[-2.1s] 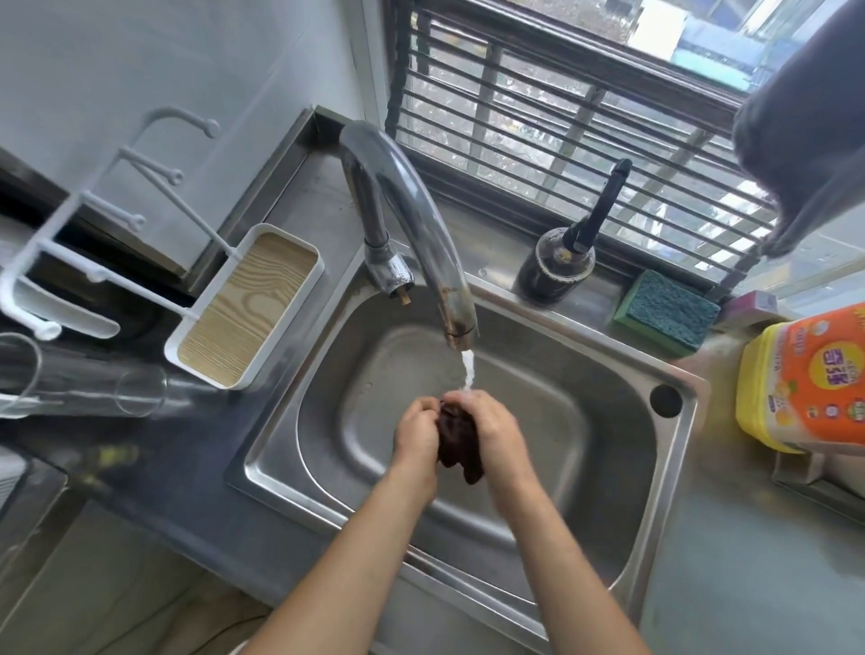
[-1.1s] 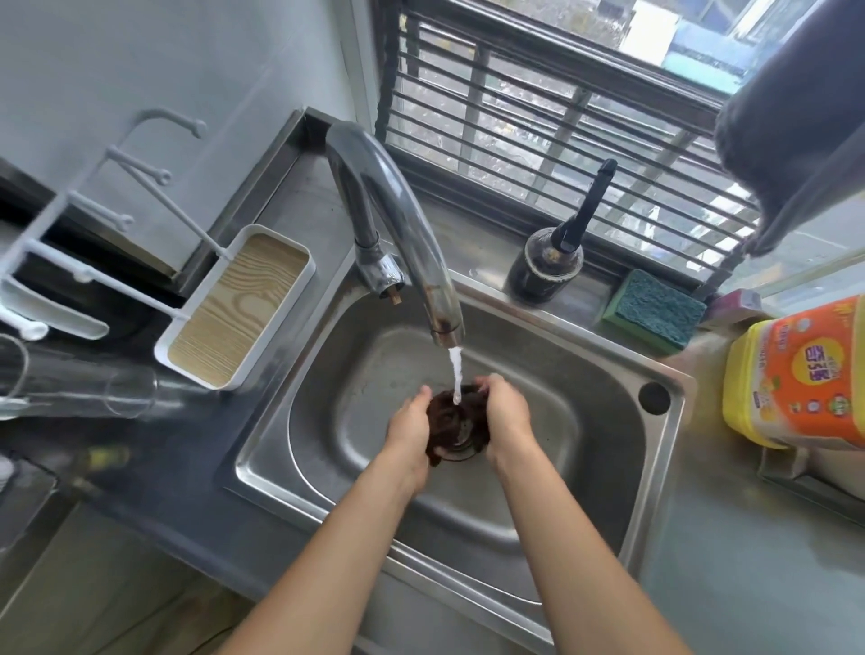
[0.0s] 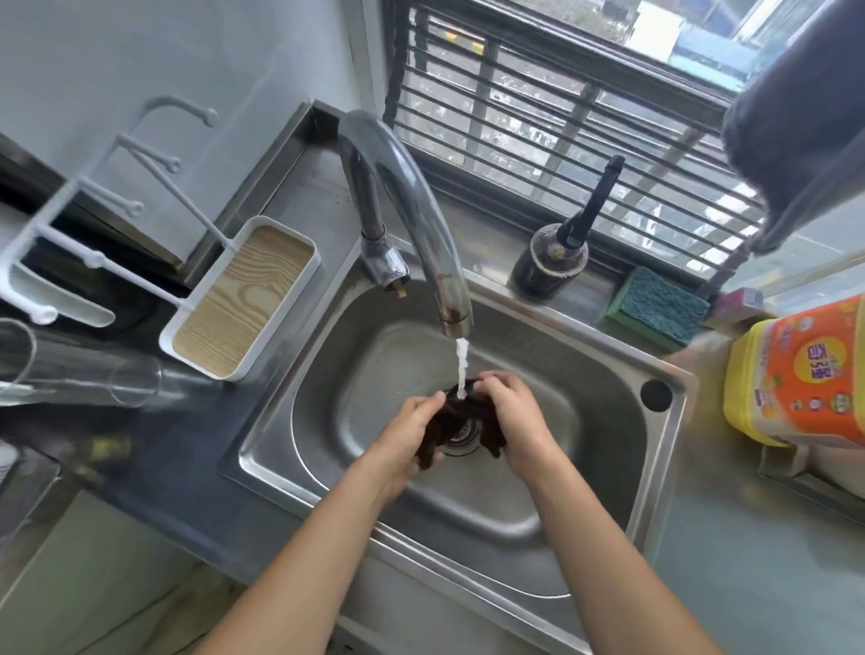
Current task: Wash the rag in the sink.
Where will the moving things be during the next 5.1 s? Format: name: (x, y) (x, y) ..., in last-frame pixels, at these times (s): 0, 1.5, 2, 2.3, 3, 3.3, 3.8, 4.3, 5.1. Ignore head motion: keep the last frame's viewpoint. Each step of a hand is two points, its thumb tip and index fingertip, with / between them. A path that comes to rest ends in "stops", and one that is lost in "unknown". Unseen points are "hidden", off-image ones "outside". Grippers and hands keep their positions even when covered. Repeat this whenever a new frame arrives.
dark brown rag: (462, 417) (446, 414) (470, 428) (464, 442) (452, 431) (455, 425) (448, 409) (444, 405) (453, 415)
left hand: (444, 393)/(445, 405) (424, 388)/(434, 391) (449, 392)/(445, 390) (401, 268)/(422, 292) (392, 263)/(401, 289) (399, 259)/(432, 285) (462, 441)/(454, 414) (417, 419)/(436, 414) (476, 440)/(473, 435)
right hand: (476, 387)/(474, 384) (462, 387)/(454, 386) (481, 385)/(474, 408) (468, 414)/(465, 421) (461, 400)/(457, 407) (462, 386)/(461, 397) (474, 405)/(471, 370) (456, 424)/(460, 398) (460, 385)/(466, 382)

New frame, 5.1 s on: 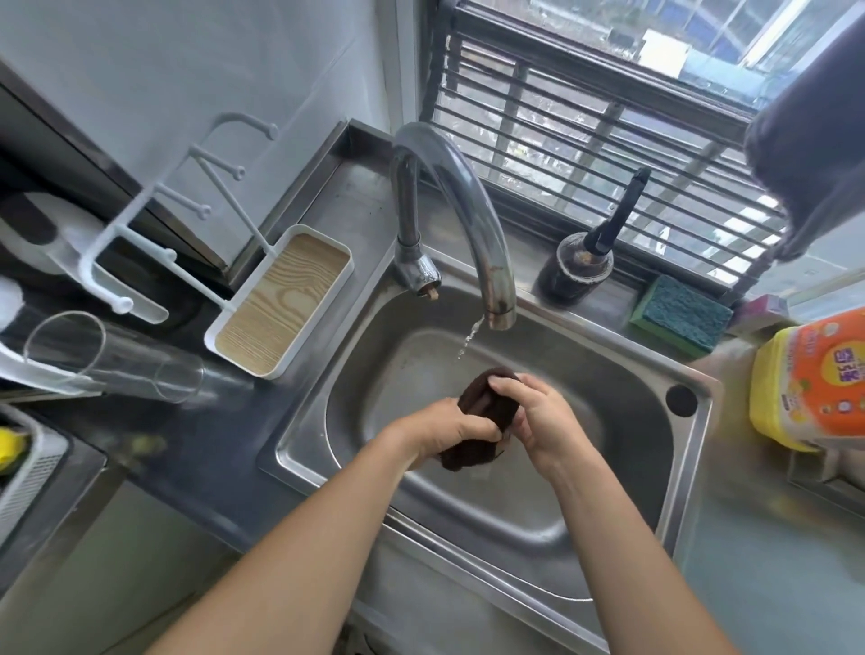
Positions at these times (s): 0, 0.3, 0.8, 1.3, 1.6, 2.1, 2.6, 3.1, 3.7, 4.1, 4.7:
dark brown rag: (481, 416) (496, 397) (459, 442) (468, 427) (478, 436) (478, 450) (469, 435) (475, 438) (489, 450) (464, 443) (471, 414)
left hand: (505, 439)/(501, 437) (465, 409)/(471, 394) (439, 417)/(443, 415) (492, 461)/(471, 451) (486, 451)/(473, 452) (470, 415)/(471, 422) (468, 458)/(461, 465) (487, 396)/(481, 448) (480, 419)/(488, 419) (444, 447)/(443, 442) (501, 448)/(468, 444)
right hand: (488, 386)/(494, 384) (532, 414)/(511, 394) (432, 473)/(452, 484) (484, 427)/(496, 424) (476, 463)/(487, 442) (451, 483)/(457, 499) (479, 427)/(486, 427) (483, 411)/(495, 418) (470, 476)/(452, 500) (463, 446)/(483, 446) (487, 402)/(490, 400)

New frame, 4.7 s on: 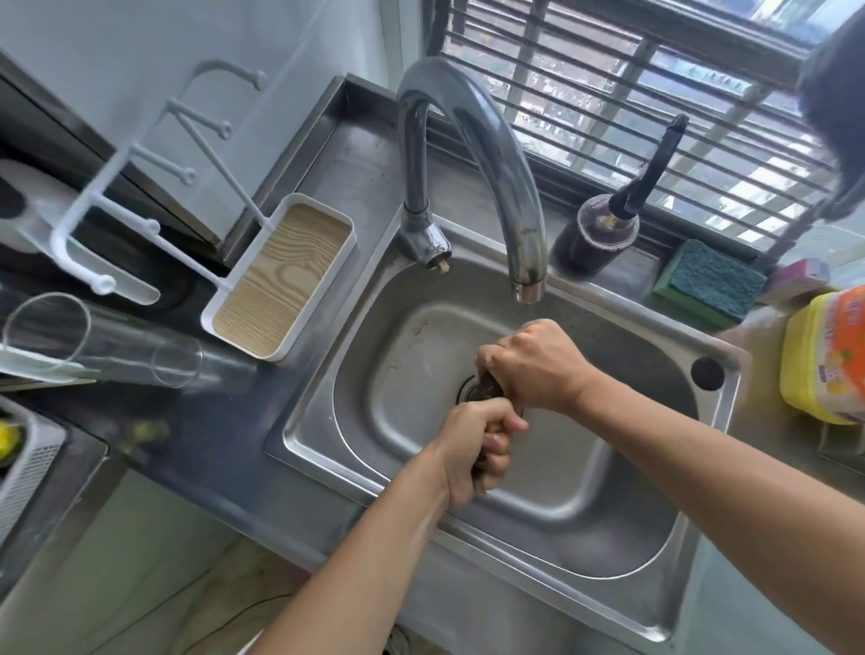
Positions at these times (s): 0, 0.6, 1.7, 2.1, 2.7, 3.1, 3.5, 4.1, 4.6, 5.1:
dark brown rag: (487, 393) (498, 424) (507, 434) (535, 434) (540, 387) (528, 461) (530, 399) (504, 392) (480, 388) (507, 368)
left hand: (520, 429)/(485, 425) (469, 414)/(479, 399) (506, 425)/(507, 403) (500, 423)/(483, 422) (532, 376)/(554, 378) (528, 399)/(549, 418) (467, 368)/(453, 387) (384, 342)/(393, 355) (362, 326)/(379, 324) (402, 353)/(406, 317)
right hand: (502, 379)/(505, 378) (504, 433)/(511, 416) (524, 406)/(517, 438) (566, 381)/(555, 398) (619, 409)/(577, 378) (542, 411)/(525, 445) (622, 373)/(593, 373) (578, 413)/(597, 413) (574, 418)/(580, 403) (612, 389)/(615, 356)

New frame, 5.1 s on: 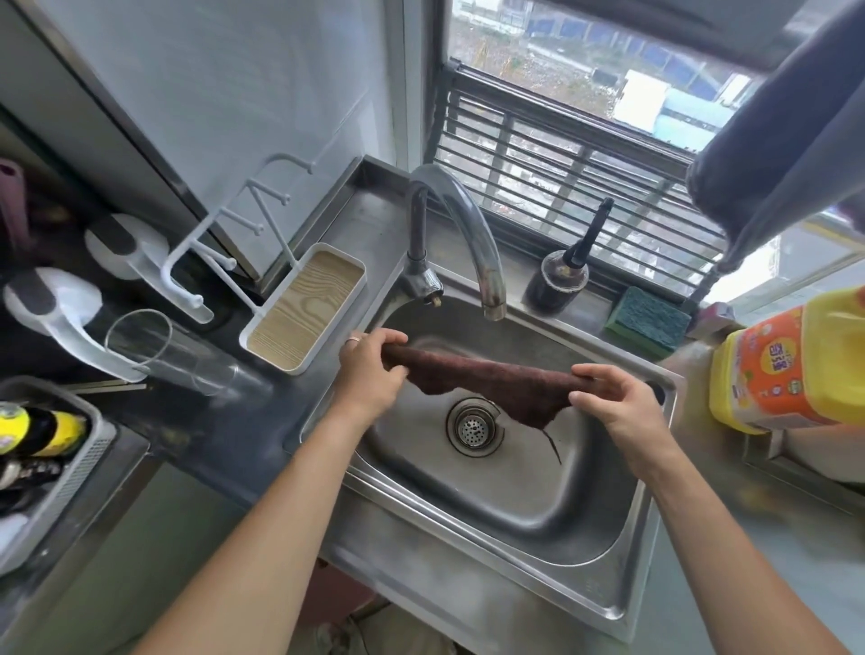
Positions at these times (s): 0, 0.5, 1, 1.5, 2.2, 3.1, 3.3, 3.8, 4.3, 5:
dark brown rag: (487, 382) (487, 382) (485, 385) (476, 374) (474, 369) (476, 383) (483, 407) (476, 403) (483, 421) (498, 354)
left hand: (403, 368)/(407, 339) (415, 372)/(415, 332) (396, 352)/(403, 346) (484, 368)/(483, 362) (456, 359)/(462, 352) (424, 323)/(426, 348) (463, 356)/(432, 341) (488, 409)/(451, 332) (454, 428)/(462, 399) (472, 336)/(458, 314)
right hand: (570, 401)/(572, 374) (586, 384)/(586, 363) (585, 381)/(581, 376) (485, 380)/(473, 368) (502, 399)/(495, 367) (525, 357)/(537, 357) (505, 373)/(507, 378) (509, 416)/(505, 379) (500, 443)/(494, 407) (521, 358)/(536, 331)

